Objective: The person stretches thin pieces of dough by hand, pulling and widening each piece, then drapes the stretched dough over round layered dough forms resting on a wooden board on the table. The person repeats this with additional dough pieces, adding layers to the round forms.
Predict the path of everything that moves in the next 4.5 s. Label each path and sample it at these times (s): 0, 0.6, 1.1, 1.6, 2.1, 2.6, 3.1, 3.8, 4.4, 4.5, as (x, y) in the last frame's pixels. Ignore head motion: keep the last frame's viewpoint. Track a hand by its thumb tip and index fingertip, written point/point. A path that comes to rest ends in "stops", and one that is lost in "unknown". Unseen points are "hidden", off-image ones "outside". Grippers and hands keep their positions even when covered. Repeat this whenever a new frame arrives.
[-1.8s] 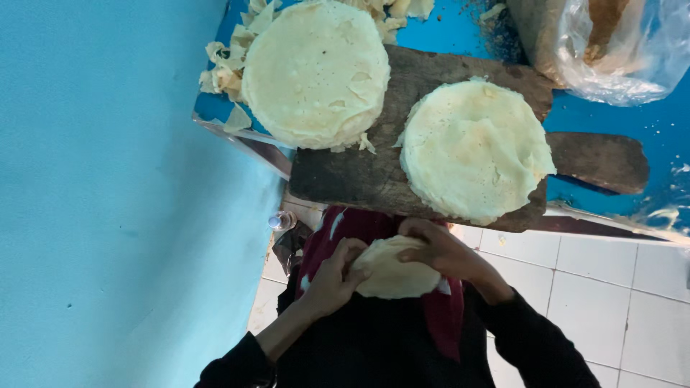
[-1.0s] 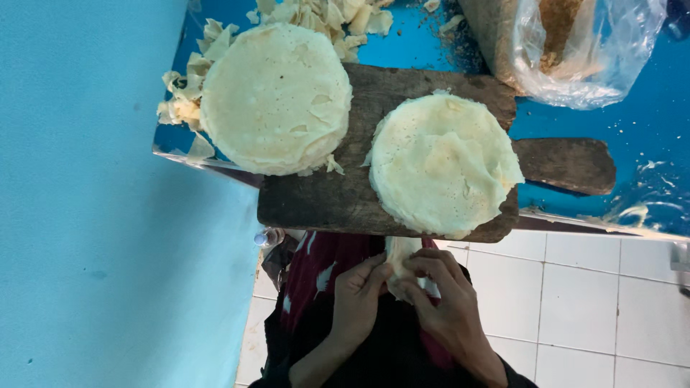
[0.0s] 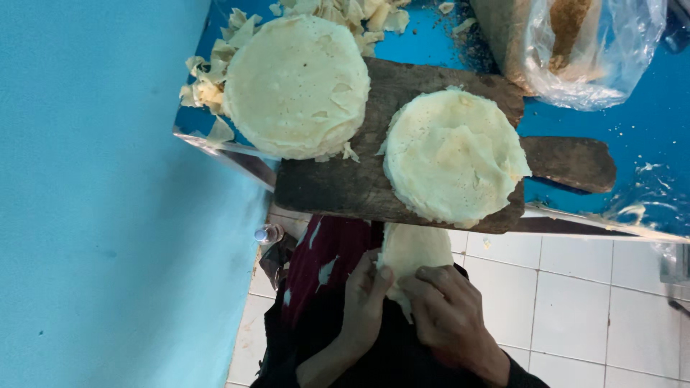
small stack of round dough sheets: (414, 259) (410, 261) (410, 256) (405, 257) (408, 260) (408, 256) (390, 258) (386, 258) (382, 257) (388, 258)
thin round dough sheet: hidden hidden hidden hidden hidden hidden hidden (421, 258) (478, 254) (504, 255)
left hand: (386, 267)/(393, 254) (389, 274)/(392, 256) (400, 280)/(403, 269) (386, 286)/(386, 256) (385, 277)/(391, 250) (392, 275)/(397, 251) (385, 272)/(379, 247) (371, 262)/(375, 247) (355, 257)/(360, 238) (357, 256)/(361, 238)
right hand: (415, 295)/(408, 283) (408, 296)/(410, 274) (414, 286)/(425, 268) (410, 286)/(412, 276) (420, 293)/(422, 275) (406, 287)/(414, 274) (421, 278)/(417, 265) (432, 245)/(430, 227) (512, 235)/(510, 225) (540, 236)/(542, 226)

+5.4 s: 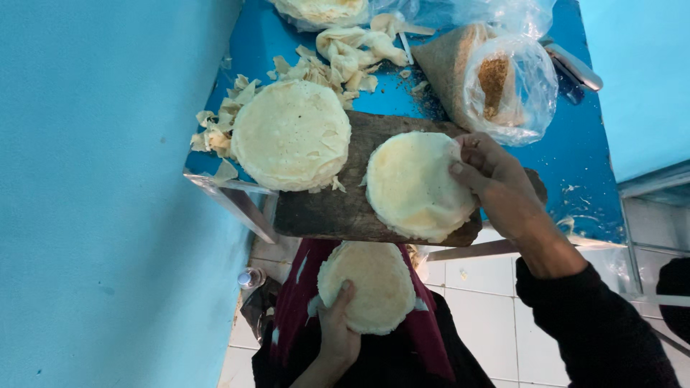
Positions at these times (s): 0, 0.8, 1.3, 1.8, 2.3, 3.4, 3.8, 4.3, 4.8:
small stack of round dough sheets: (367, 287) (369, 290) (388, 285) (390, 285) (400, 288) (389, 290) (382, 295) (363, 289) (364, 289)
thin round dough sheet: hidden hidden hidden hidden (403, 275) (421, 282) (475, 272) (491, 225) (424, 184)
left hand: (346, 283)/(348, 268) (349, 288)/(352, 273) (342, 277)/(373, 265) (346, 276)/(372, 264) (403, 311)/(399, 281) (368, 285)/(376, 281) (349, 293)/(356, 280) (339, 285)/(333, 281) (340, 286)/(338, 279)
right hand: (453, 168)/(451, 153) (462, 231)/(455, 216) (395, 321)/(397, 290) (416, 320)/(412, 300) (428, 289)/(423, 285) (430, 259)/(425, 255) (502, 250)/(499, 248) (537, 199)/(535, 197) (459, 160)/(458, 154)

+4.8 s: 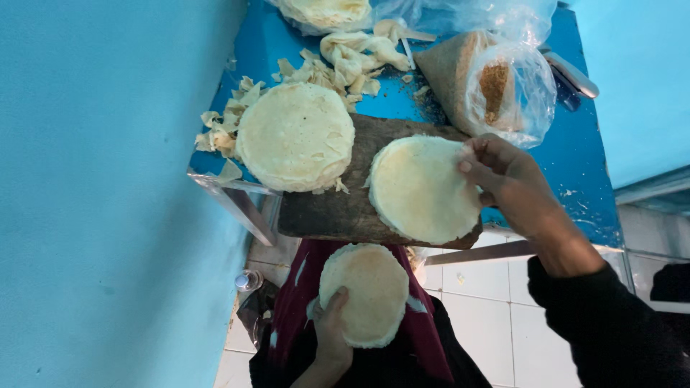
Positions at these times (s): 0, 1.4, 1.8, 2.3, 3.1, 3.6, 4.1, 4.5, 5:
small stack of round dough sheets: (364, 294) (376, 295) (385, 288) (406, 293) (406, 289) (401, 289) (396, 285) stops
left hand: (341, 291)/(338, 284) (356, 290)/(365, 280) (350, 280)/(372, 272) (406, 324)/(391, 270) (408, 326)/(394, 269) (398, 321)/(388, 266) (396, 316)/(382, 263) (400, 314)/(381, 266) (392, 300)/(387, 272)
right hand: (462, 165)/(462, 159) (416, 188)/(411, 146) (403, 335)/(402, 315) (424, 308)/(416, 301) (420, 318)/(415, 308) (415, 319)/(412, 309) (412, 313)/(408, 302) (413, 306)/(409, 299) (417, 296)/(416, 286)

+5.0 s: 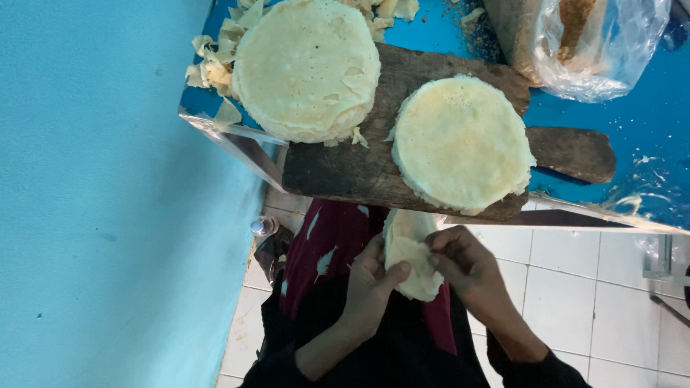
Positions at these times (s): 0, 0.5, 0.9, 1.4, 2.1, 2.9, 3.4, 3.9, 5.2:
small stack of round dough sheets: (411, 252) (406, 252) (398, 258) (395, 257) (369, 250) (378, 250) (382, 254) (385, 255) (401, 257)
thin round dough sheet: (418, 239) (417, 243) (413, 241) (434, 255) (558, 241) (469, 143) stops
left hand: (406, 265)/(404, 234) (408, 266)/(399, 230) (394, 250)/(392, 234) (379, 248)/(384, 237) (348, 248)/(352, 233) (358, 245)/(355, 237) (363, 247)/(362, 239) (368, 248)/(374, 236) (368, 244)/(387, 237)
right hand: (434, 261)/(434, 250) (417, 262)/(420, 243) (425, 250)/(424, 241) (439, 241)/(436, 225) (618, 215)/(605, 214) (511, 141)/(519, 106) (478, 94)/(475, 76) (470, 91)/(471, 81) (438, 277)/(426, 255)

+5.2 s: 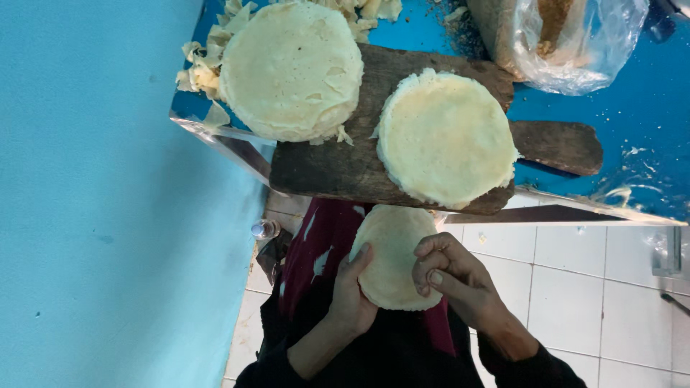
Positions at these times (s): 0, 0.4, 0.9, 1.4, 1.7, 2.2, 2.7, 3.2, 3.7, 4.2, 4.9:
right hand: (431, 276)/(419, 255) (437, 275)/(421, 253) (425, 279)/(423, 252) (456, 254)/(474, 224) (468, 220)/(494, 186) (511, 218)/(518, 179) (490, 235)/(508, 185) (485, 223)/(487, 186) (459, 249)/(467, 202) (440, 256)/(456, 208) (444, 267)/(440, 248)

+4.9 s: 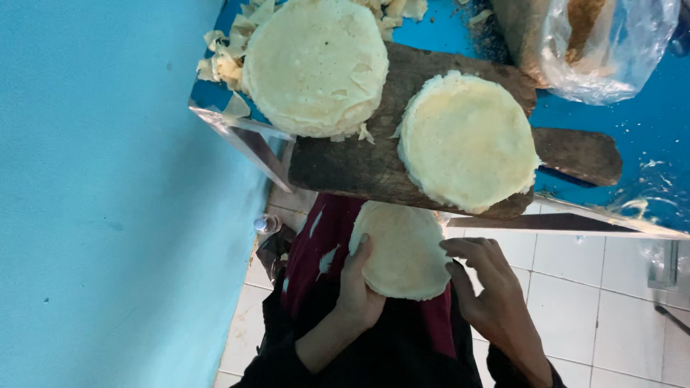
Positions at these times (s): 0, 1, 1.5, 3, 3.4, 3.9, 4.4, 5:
small stack of round dough sheets: (400, 250) (396, 243) (396, 246) (371, 241) (359, 238) (352, 237) (342, 237) (344, 239)
left hand: (363, 240)/(383, 229) (364, 240)/(387, 227) (366, 240)/(388, 228) (342, 237)/(355, 223) (330, 233)/(344, 219) (325, 232)/(334, 216) (315, 232)/(315, 215) (320, 232)/(315, 213)
right hand: (453, 271)/(450, 252) (428, 271)/(425, 246) (435, 268)/(435, 234) (459, 250)/(458, 224) (495, 223)/(478, 231) (503, 222)/(494, 233) (493, 239)/(486, 241) (537, 251)/(534, 246)

